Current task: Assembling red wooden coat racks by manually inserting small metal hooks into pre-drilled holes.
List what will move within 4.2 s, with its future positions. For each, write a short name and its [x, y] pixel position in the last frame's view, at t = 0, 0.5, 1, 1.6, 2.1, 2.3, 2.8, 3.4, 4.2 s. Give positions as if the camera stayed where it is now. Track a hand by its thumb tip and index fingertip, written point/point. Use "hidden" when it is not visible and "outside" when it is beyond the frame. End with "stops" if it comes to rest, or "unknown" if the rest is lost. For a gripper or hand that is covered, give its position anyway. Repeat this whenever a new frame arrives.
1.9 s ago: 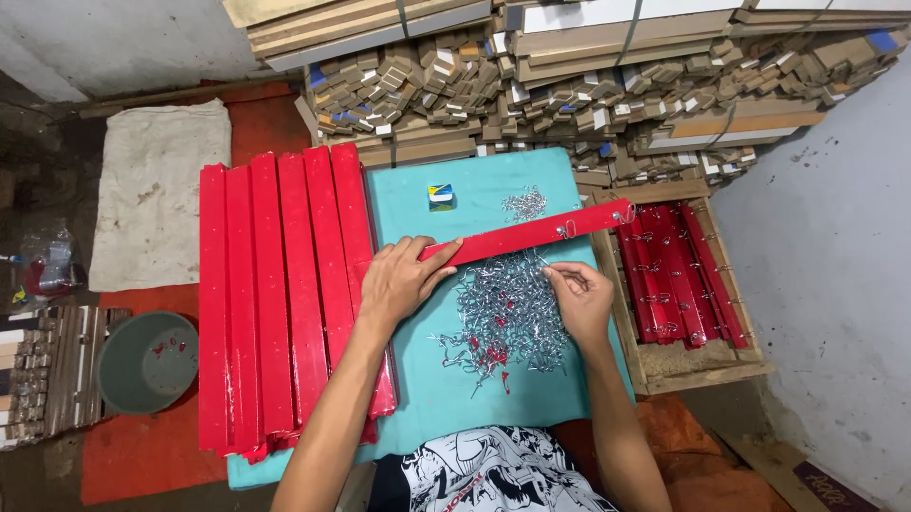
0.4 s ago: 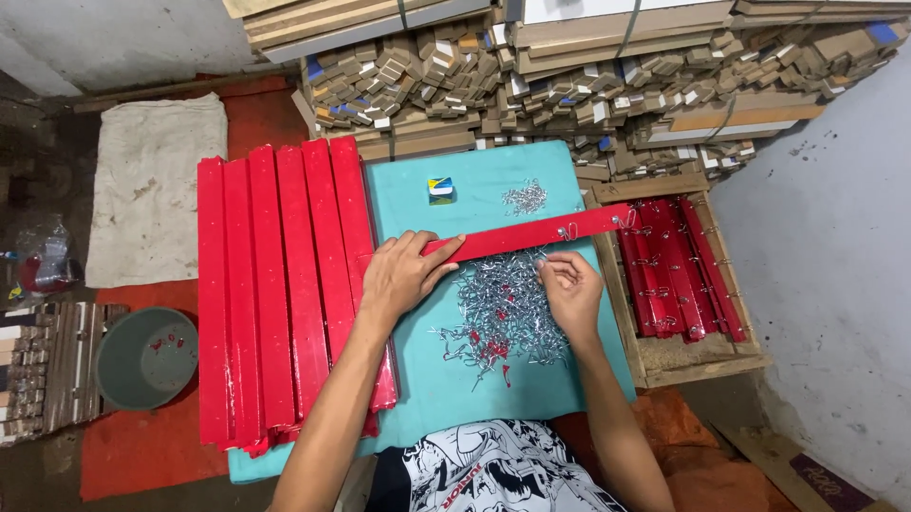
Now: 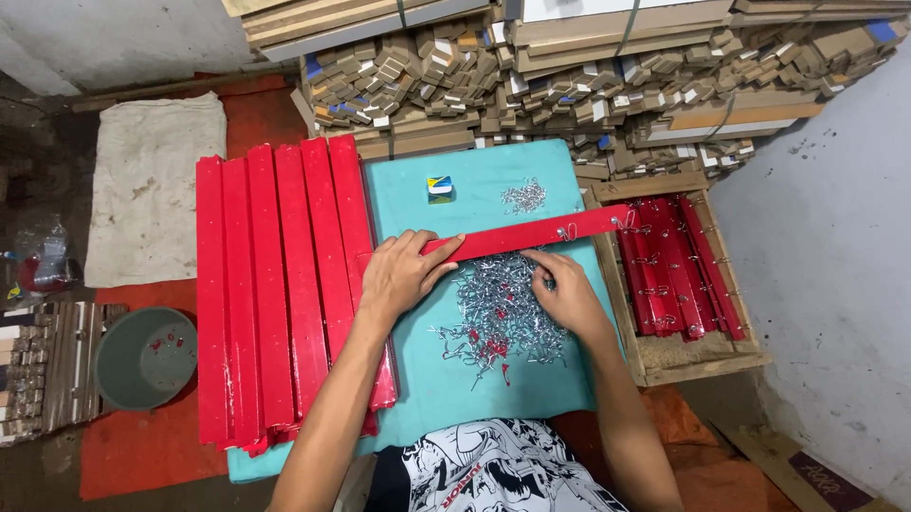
small metal hook: hidden [525, 255] [542, 270] [535, 267] [522, 237] [514, 236] [518, 233] [511, 236] [504, 234]
right hand: [537, 280]/[522, 255] [526, 262]/[520, 255] [537, 280]/[535, 278] [538, 271]/[543, 241] [513, 243]/[522, 238] [506, 242]/[515, 239] [514, 239]/[522, 235] [504, 242]/[508, 242] [498, 239]/[499, 241]

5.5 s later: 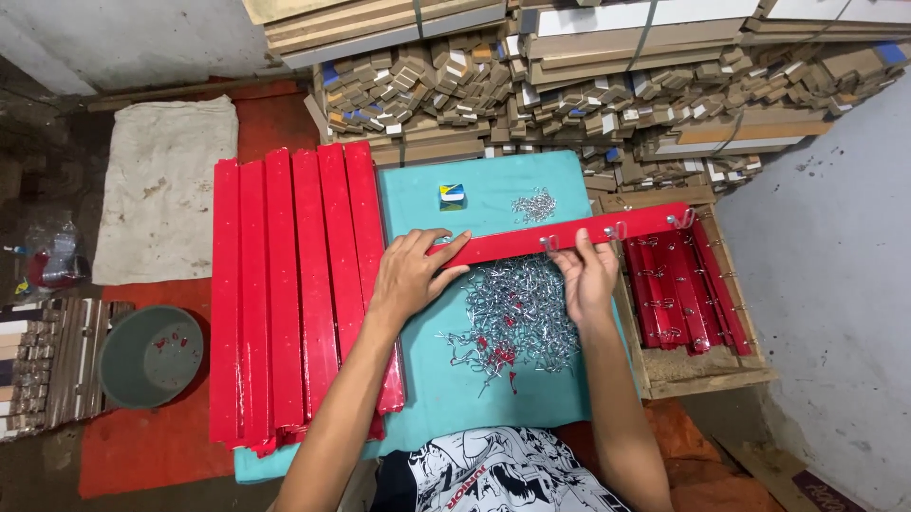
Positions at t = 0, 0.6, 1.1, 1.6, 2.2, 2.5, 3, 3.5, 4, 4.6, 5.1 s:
red wooden rack strip: [541, 239] [552, 245] [545, 241] [540, 229] [540, 235] [541, 236] [541, 235] [538, 238] [540, 238] [543, 237] [571, 234]
small metal hook: [548, 242] [560, 248] [556, 241] [552, 230] [551, 235] [554, 237] [553, 238] [551, 239] [553, 239] [554, 239] [588, 236]
small metal hook: hidden hidden hidden hidden [542, 279] [541, 267] [507, 256] [497, 256] [489, 258] [489, 256] [521, 251]
right hand: [585, 235]/[582, 232] [592, 237]/[589, 234] [592, 241]/[582, 239] [521, 267]/[527, 259] [541, 288]/[544, 280] [540, 280]/[540, 277] [505, 267]/[512, 264] [495, 265]/[498, 268] [488, 267]/[489, 270] [517, 257]/[510, 260] [555, 243]/[549, 244]

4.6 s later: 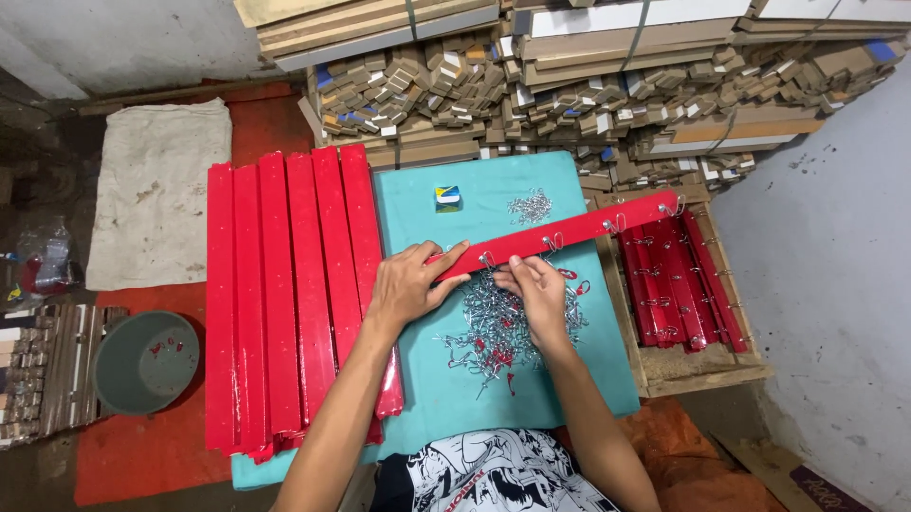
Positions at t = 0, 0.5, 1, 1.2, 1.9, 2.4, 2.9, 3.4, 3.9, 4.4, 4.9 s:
red wooden rack strip: [539, 239] [567, 236] [576, 241] [575, 240] [570, 236] [570, 237] [555, 224] stops
small metal hook: [551, 240] [585, 237] [586, 244] [583, 242] [580, 239] [577, 240] [565, 226] stops
small metal hook: [485, 259] [517, 253] [517, 263] [515, 264] [510, 259] [507, 259] [501, 250] stops
left hand: [465, 277]/[466, 250] [467, 279]/[468, 245] [466, 292]/[478, 257] [474, 294]/[480, 257] [472, 284]/[475, 251] [476, 283]/[474, 247] [468, 274]/[463, 242] stops
right hand: [514, 259]/[507, 262] [551, 244]/[546, 246] [550, 252]/[547, 254] [547, 252]/[544, 252] [546, 249]/[538, 249] [543, 251]/[535, 253] [551, 252]/[539, 254] [533, 280]/[523, 273] [536, 261]/[534, 247] [540, 275]/[540, 257] [554, 273]/[545, 254]

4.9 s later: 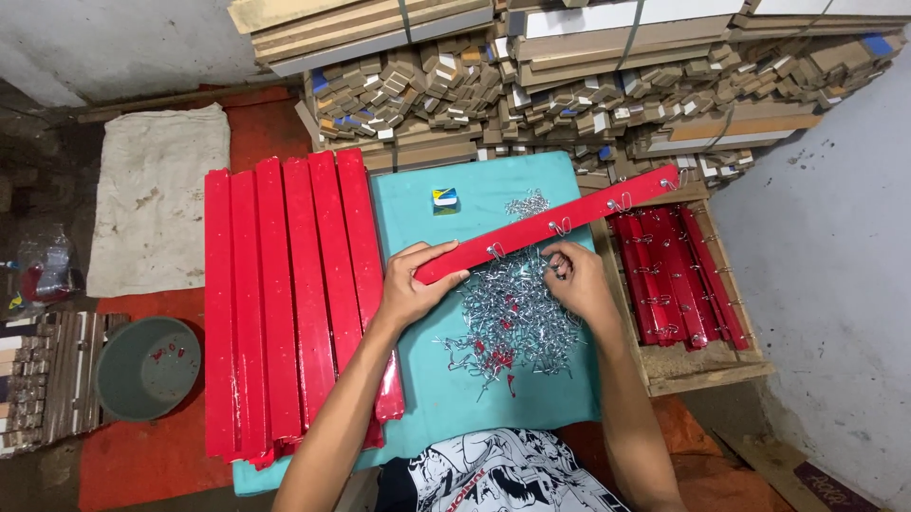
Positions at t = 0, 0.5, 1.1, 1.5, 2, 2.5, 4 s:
small metal hook: [548, 262] [543, 254] [545, 250] [532, 264] [459, 277] [462, 279] [447, 276]
right hand: [551, 274]/[542, 255] [530, 261]/[534, 254] [543, 254]/[544, 246] [526, 275]/[533, 273] [457, 285]/[465, 279] [459, 284]/[465, 284] [447, 284]/[449, 281]

